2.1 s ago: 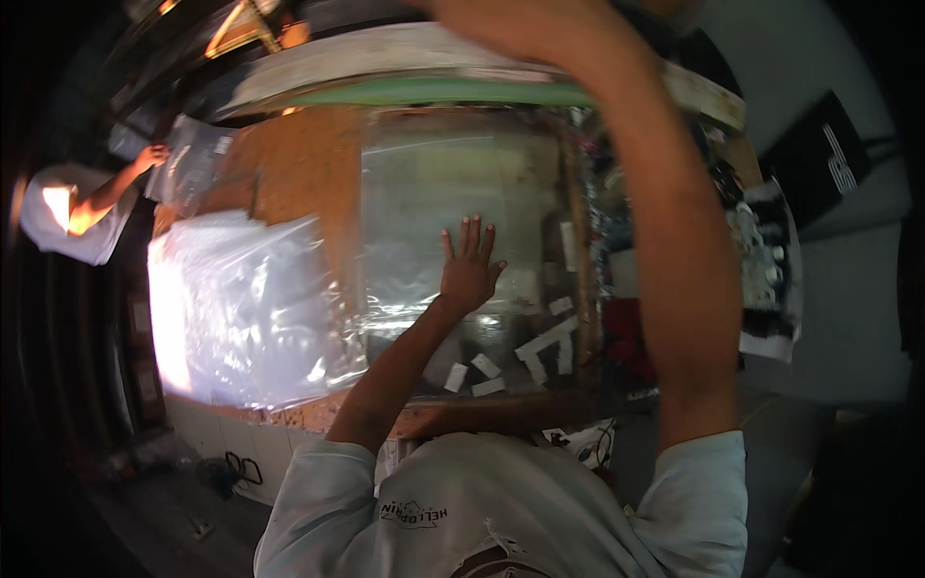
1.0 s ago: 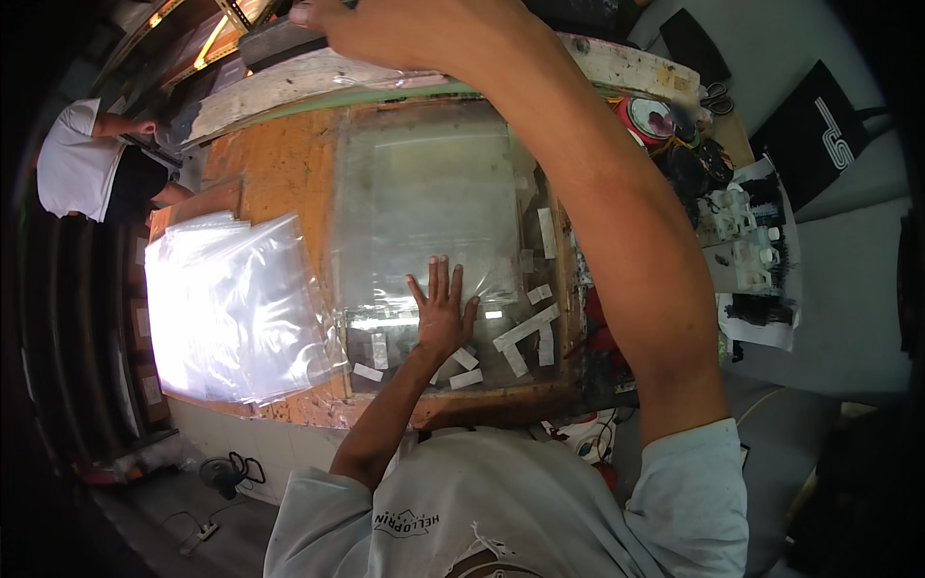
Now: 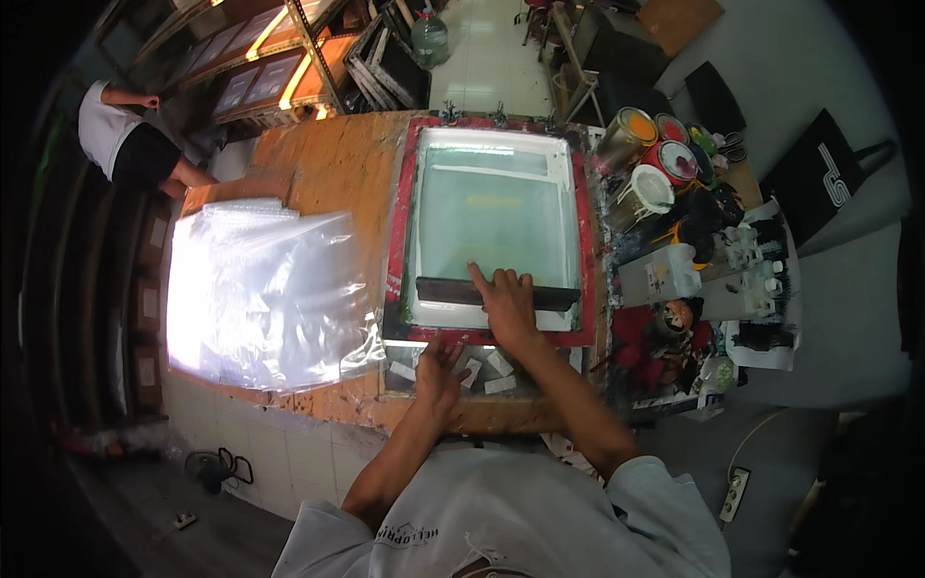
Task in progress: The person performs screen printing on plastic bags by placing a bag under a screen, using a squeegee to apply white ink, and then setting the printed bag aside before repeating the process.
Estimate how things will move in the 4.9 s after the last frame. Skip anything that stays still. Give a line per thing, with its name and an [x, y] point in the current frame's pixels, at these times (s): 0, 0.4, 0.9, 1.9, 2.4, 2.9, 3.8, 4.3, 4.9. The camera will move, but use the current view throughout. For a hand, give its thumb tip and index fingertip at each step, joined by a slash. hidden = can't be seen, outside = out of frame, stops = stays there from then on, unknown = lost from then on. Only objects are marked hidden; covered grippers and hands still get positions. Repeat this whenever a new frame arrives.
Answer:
red-framed printing screen: [493, 231] [492, 231] [486, 237] [443, 162] hidden hidden [519, 80] [531, 79] [518, 93]
dark squeegee: [497, 295] [493, 299] [493, 166] [486, 103] hidden hidden hidden hidden [529, 41]
clear plastic bag: hidden hidden hidden [476, 241] [481, 238] [379, 223] [276, 98] stops
left hand: [437, 332]/[446, 337] [436, 337]/[441, 340] [437, 350]/[446, 345] [425, 198]/[444, 177] [445, 167]/[441, 159] [299, 210]/[298, 209] [523, 273]/[523, 240] [508, 313]/[494, 278] [514, 310]/[499, 273]
right hand: [490, 299]/[473, 262] [486, 300]/[466, 268] [485, 172]/[469, 138] [483, 128]/[505, 77] unknown

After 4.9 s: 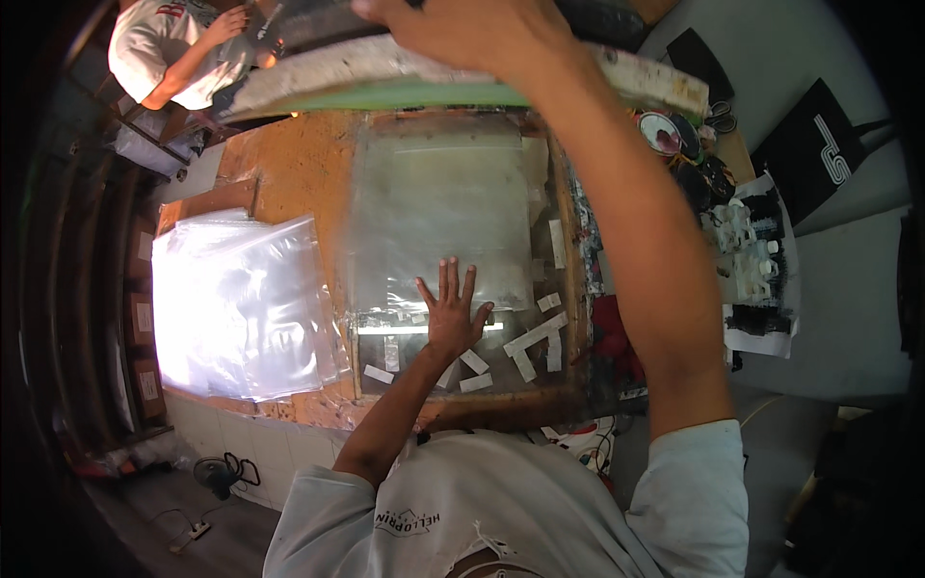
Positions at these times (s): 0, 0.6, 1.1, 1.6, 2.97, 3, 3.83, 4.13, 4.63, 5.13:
red-framed printing screen: [448, 79] [458, 219] [455, 220] [461, 225] [464, 226] [463, 226] hidden hidden [428, 51] [426, 59]
dark squeegee: [455, 17] [468, 182] [459, 174] [466, 308] [467, 299] [466, 301] hidden hidden hidden outside
clear plastic bag: [438, 228] hidden hidden hidden hidden hidden [454, 217] [444, 216] [246, 232] [259, 102]
left hand: [488, 303]/[469, 265] [406, 344]/[420, 345] [408, 353]/[422, 348] [411, 342]/[421, 335] [406, 349]/[407, 352] [403, 349]/[405, 351] [393, 162]/[388, 151] [399, 148]/[395, 148] [256, 226]/[255, 223] [366, 324]/[345, 301]
right hand: [380, 6]/[431, 17] [472, 191]/[446, 162] [456, 179]/[432, 156] [461, 315]/[435, 284] [455, 306]/[431, 268] [450, 307]/[429, 268] unknown

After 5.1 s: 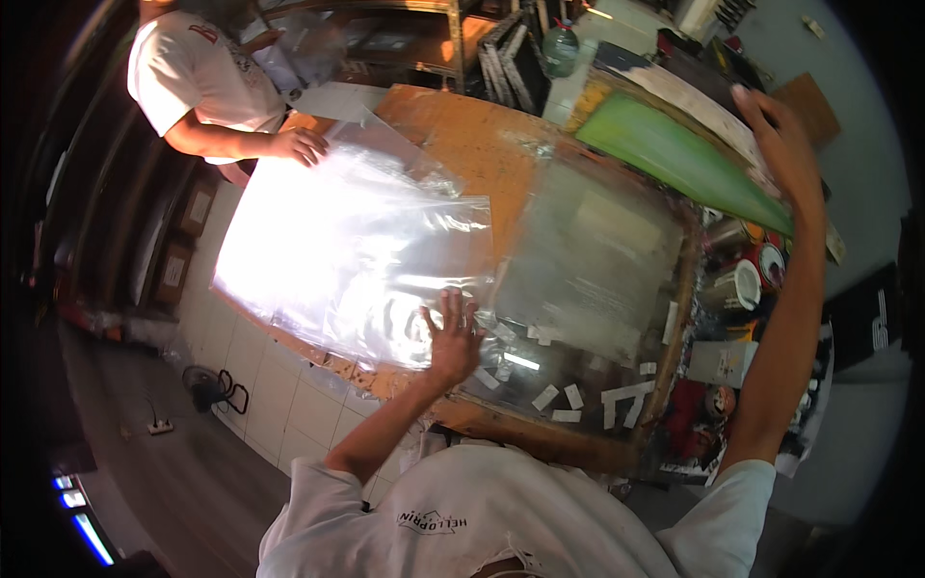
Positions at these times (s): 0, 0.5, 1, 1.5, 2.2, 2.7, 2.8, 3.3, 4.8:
red-framed printing screen: [687, 144] [739, 190] [729, 186] [730, 201] [644, 268] [602, 271] [602, 270] [595, 271] hidden
dark squeegee: [723, 90] hidden hidden hidden [633, 326] [584, 346] [588, 340] [618, 216] hidden
clear plastic bag: [412, 282] [575, 269] [576, 273] [579, 267] hidden hidden hidden hidden [584, 280]
left hand: [477, 324]/[466, 294] [624, 328]/[629, 295] [591, 350]/[591, 316] [589, 351]/[593, 317] [550, 359]/[554, 337] [525, 352]/[517, 356] [525, 352]/[521, 356] [520, 362]/[526, 363] [564, 188]/[562, 178]
right hand: [736, 91]/[748, 99] [742, 104]/[737, 134] [745, 99]/[737, 116] [732, 116]/[730, 154] [608, 320]/[626, 283] [576, 347]/[575, 310] [577, 341]/[575, 306] [608, 218]/[607, 183] unknown

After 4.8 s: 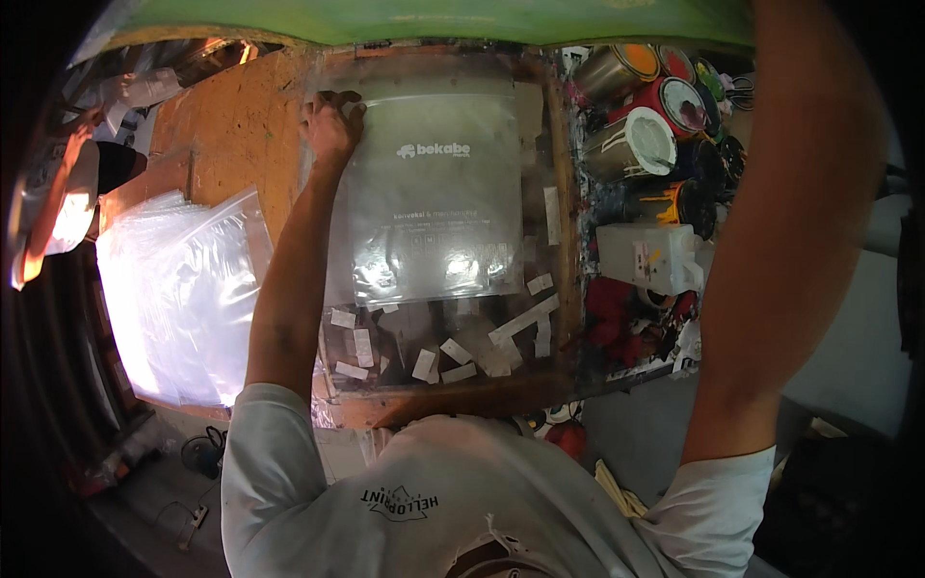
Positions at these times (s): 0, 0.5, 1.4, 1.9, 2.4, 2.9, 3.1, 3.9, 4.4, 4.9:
red-framed printing screen: hidden [466, 10] outside outside outside [385, 30] [374, 25] [399, 17] [403, 10] [462, 23]
clear plastic bag: [434, 195] [435, 194] [214, 212] [214, 212] [214, 212] hidden hidden hidden hidden hidden
clear plastic bag: hidden hidden hidden [283, 268] [364, 236] [383, 211] [387, 204] [337, 212] [402, 214] [440, 204]
stack of clear plastic bags: [184, 299] [184, 299] [184, 299] [184, 299] [184, 299] [184, 299] [184, 299] [196, 281] [201, 264] [201, 264]
left hand: [359, 106]/[353, 96] [361, 113]/[356, 95] [148, 270]/[135, 278] [416, 251]/[393, 213] [485, 217]/[465, 177] [465, 206]/[437, 171] [484, 205]/[452, 169] [203, 261]/[177, 270] [402, 234]/[378, 198] [475, 264]/[462, 225]

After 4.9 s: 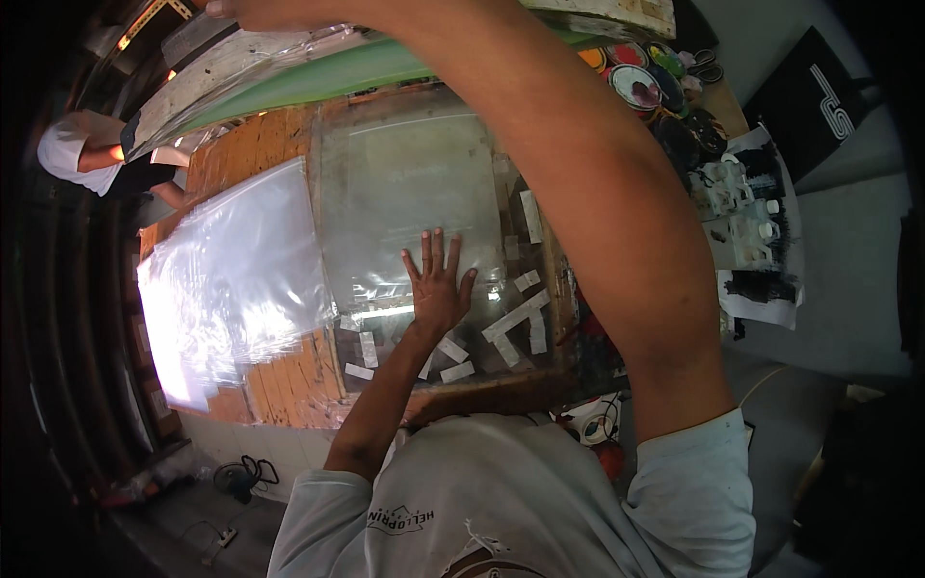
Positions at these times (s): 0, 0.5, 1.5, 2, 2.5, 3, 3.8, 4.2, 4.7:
red-framed printing screen: [354, 65] [346, 67] [353, 70] [420, 205] [417, 205] [427, 206] [424, 207] [420, 204] [370, 183]
dark squeegee: hidden hidden outside [434, 188] [415, 141] [439, 293] [422, 140] [429, 214] [398, 239]
clear plastic bag: [415, 210] [411, 215] [387, 219] hidden hidden hidden hidden hidden hidden
left hand: [470, 271]/[454, 237] [458, 288]/[439, 256] [458, 294]/[445, 259] [378, 339]/[394, 337] [392, 346]/[404, 336] [392, 334]/[405, 321] [392, 343]/[405, 332] [391, 345]/[403, 336] [329, 322]/[335, 299]
right hand: outside outside [229, 38]/[307, 5] [439, 194]/[408, 165] [415, 147]/[386, 128] [438, 300]/[405, 271] [413, 149]/[388, 119] [423, 225]/[393, 187] [363, 267]/[357, 200]

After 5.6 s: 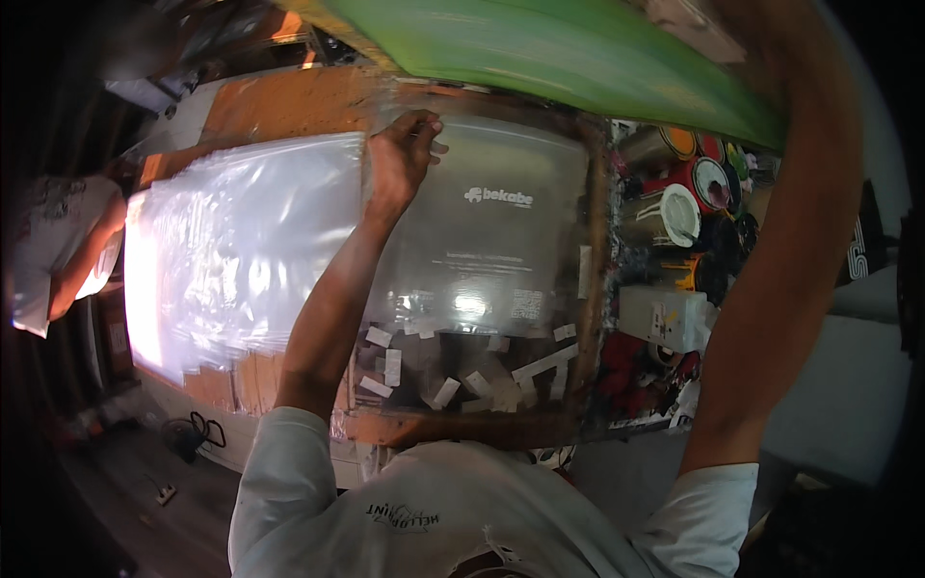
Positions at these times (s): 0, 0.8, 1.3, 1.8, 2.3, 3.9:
red-framed printing screen: [578, 51] [546, 64] [603, 90] [599, 109] [594, 148] [481, 231]
dark squeegee: hidden outside outside outside [518, 6] [482, 295]
clear plastic bag: [477, 231] [207, 144] stops
clear plastic bag: hidden [324, 244] [464, 236] [463, 243] [462, 237] hidden
left hand: [433, 129]/[428, 124] [385, 277]/[373, 248] [518, 288]/[516, 249] [492, 322]/[486, 288] [496, 321]/[493, 287] [414, 356]/[423, 347]
right hand: outside outside outside outside outside/[609, 53] [474, 295]/[455, 262]

